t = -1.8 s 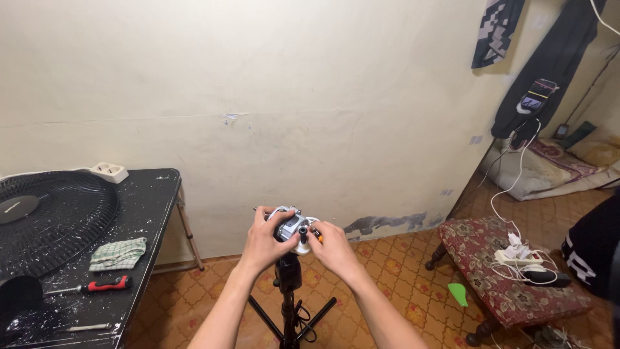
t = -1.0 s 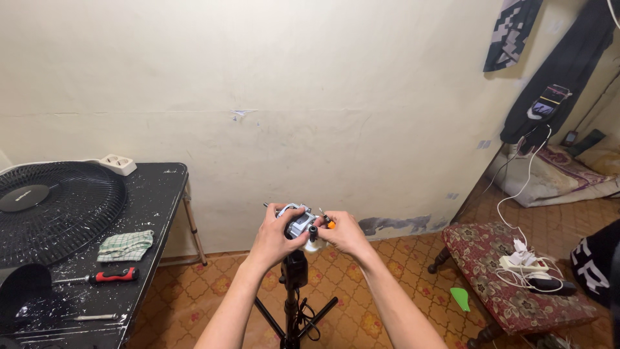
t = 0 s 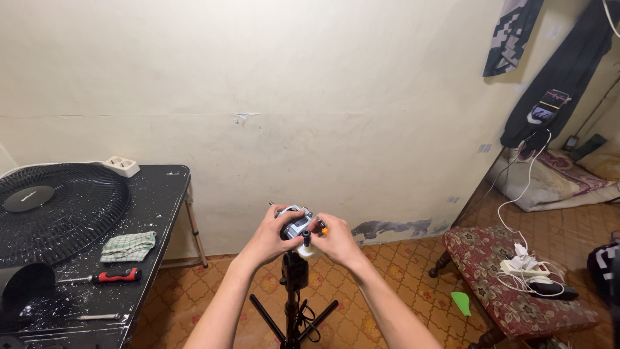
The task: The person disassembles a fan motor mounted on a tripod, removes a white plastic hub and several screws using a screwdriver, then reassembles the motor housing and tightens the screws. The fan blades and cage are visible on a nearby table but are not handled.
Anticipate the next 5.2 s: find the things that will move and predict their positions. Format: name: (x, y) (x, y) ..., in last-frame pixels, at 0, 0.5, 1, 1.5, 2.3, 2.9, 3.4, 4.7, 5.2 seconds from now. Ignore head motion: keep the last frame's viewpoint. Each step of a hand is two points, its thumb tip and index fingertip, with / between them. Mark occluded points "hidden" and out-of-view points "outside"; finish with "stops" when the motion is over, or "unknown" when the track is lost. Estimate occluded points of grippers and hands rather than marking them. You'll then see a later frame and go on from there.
orange and red screwdriver: (324, 231) (319, 235) (325, 232) (338, 249) (332, 265) (333, 270) (347, 269) (346, 297) (359, 293)
white plastic gearbox hub with black knob: (305, 248) (305, 249) (306, 248) (308, 241) (305, 257) (300, 262) stops
small silver screw: hidden hidden hidden hidden hidden hidden hidden (312, 283) (320, 268)
left hand: (301, 241)/(302, 212) (301, 239)/(304, 213) (303, 239)/(303, 211) (297, 235)/(300, 208) (298, 248)/(287, 206) (282, 247)/(268, 224) (256, 250)/(257, 232) (268, 267)/(309, 238) (278, 236)/(327, 211)
right hand: (310, 234)/(312, 231) (309, 240)/(309, 228) (310, 231)/(313, 231) (324, 244)/(321, 243) (318, 257)/(317, 256) (320, 259)/(318, 257) (332, 255)/(331, 246) (319, 295)/(322, 287) (341, 283)/(334, 275)

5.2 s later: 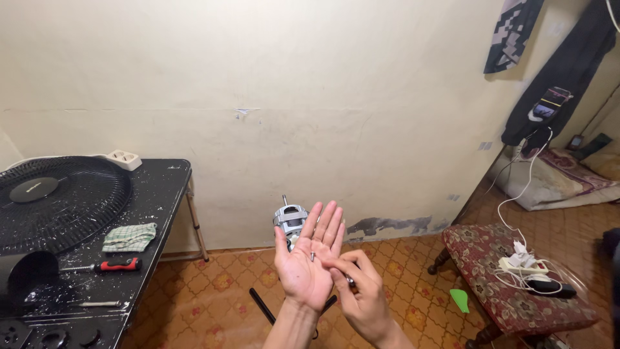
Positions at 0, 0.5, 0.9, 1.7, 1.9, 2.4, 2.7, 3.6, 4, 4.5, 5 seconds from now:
orange and red screwdriver: (351, 282) (365, 313) (372, 294) (373, 267) (358, 265) (373, 261) (350, 268) (222, 316) (206, 318) (209, 313) (206, 317)
small silver screw: (313, 257) (318, 248) (316, 252) (324, 250) (328, 254) hidden hidden (145, 314) outside hidden hidden
left hand: (273, 225)/(321, 202) (267, 223)/(324, 193) (270, 224)/(321, 198) (277, 223)/(329, 198) (283, 224)/(337, 202) (338, 245)/(350, 228) (313, 260)/(328, 263) (140, 323)/(140, 313) outside outside outside
right hand: (333, 272)/(327, 264) (361, 281)/(347, 258) (387, 271)/(374, 266) (348, 265)/(348, 259) (341, 264)/(337, 250) (350, 258)/(349, 246) (326, 265)/(327, 254) (194, 317)/(192, 310) (181, 321)/(179, 317) (185, 316)/(183, 312) (185, 322)/(185, 318)

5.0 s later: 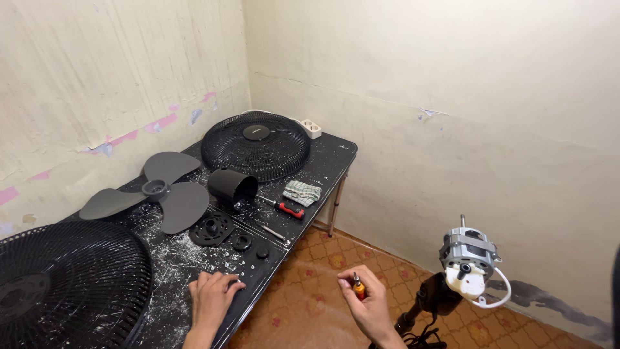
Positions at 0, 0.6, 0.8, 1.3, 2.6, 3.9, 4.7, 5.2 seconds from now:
orange and red screwdriver: (358, 288) (259, 285) (251, 284) (250, 280) (292, 288) (436, 319) (502, 299) (496, 304)
left hand: (244, 286)/(235, 279) (231, 279)/(224, 271) (231, 278)/(225, 274) (227, 281)/(225, 271) (240, 288)/(237, 282) (266, 248)/(257, 257) (462, 290)/(441, 256) (458, 293)/(436, 254)
right hand: (342, 282)/(342, 279) (250, 293)/(256, 282) (242, 290)/(249, 278) (245, 284)/(248, 278) (285, 289)/(286, 284) (437, 324)/(425, 292) (503, 303)/(492, 289) (503, 298)/(494, 281)

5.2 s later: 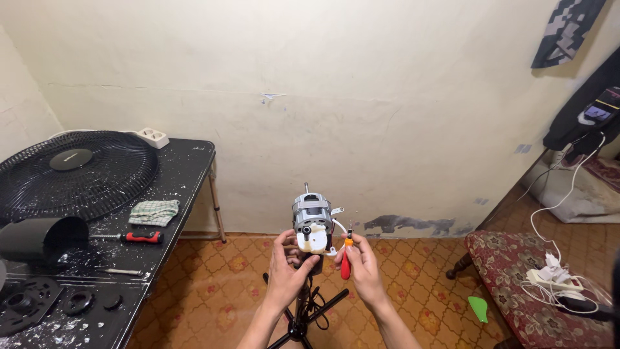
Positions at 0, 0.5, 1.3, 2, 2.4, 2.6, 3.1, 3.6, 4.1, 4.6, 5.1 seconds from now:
orange and red screwdriver: (347, 254) (294, 284) (158, 248) (123, 261) (126, 260) (125, 261) (130, 261) (130, 263) (123, 257) stops
left hand: (316, 258)/(292, 231) (286, 287)/(285, 282) (150, 242)/(149, 242) (116, 251)/(112, 250) (117, 253)/(114, 249) (113, 267)/(133, 249) (128, 264)/(136, 253) (127, 268)/(135, 250) (205, 231)/(201, 223) (306, 253)/(291, 227) (308, 247)/(300, 229)
right hand: (349, 247)/(341, 235) (290, 290)/(297, 276) (315, 273)/(314, 264) (338, 261)/(341, 256) (338, 260)/(341, 255) (338, 257)/(343, 252) (335, 261)/(342, 250) (337, 260)/(345, 249) (338, 264)/(343, 242) (322, 251)/(327, 229) (322, 251)/(325, 231)

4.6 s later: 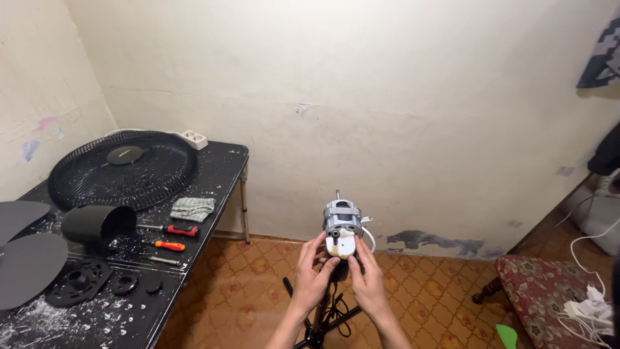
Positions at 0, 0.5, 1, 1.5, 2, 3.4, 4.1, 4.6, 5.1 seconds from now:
white plastic gearbox hub with black knob: (341, 244) (347, 244) (349, 255) (367, 265) (362, 269) (374, 278) (374, 266) (375, 251) (373, 259)
left hand: (336, 258)/(324, 231) (339, 252)/(332, 233) (341, 261)/(334, 243) (354, 269)/(348, 252) (343, 267)/(339, 252) (350, 274)/(372, 256) (344, 252)/(371, 244) (346, 241)/(367, 237) (345, 246)/(370, 237)
right hand: (352, 257)/(357, 237) (351, 257)/(355, 238) (355, 268)/(359, 248) (372, 288)/(379, 260) (370, 282)/(370, 264) (382, 312)/(403, 289) (397, 281)/(403, 271) (354, 283)/(374, 275) (365, 279)/(369, 280)

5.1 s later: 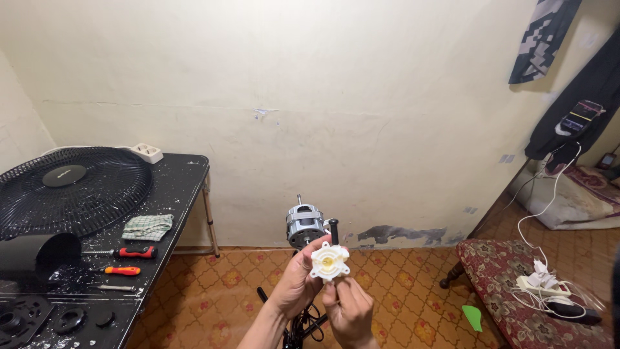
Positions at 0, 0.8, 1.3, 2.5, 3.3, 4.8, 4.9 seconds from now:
white plastic gearbox hub with black knob: (329, 263) (328, 260) (329, 258) (321, 260) (248, 277) outside outside
left hand: (304, 251)/(330, 238) (304, 252)/(321, 246) (305, 251)/(320, 246) (296, 252)/(311, 247) (247, 313)/(233, 271) outside outside
right hand: (328, 282)/(332, 282) (328, 282)/(338, 278) (326, 278)/(338, 278) (323, 278)/(318, 277) (263, 280)/(257, 255) outside outside

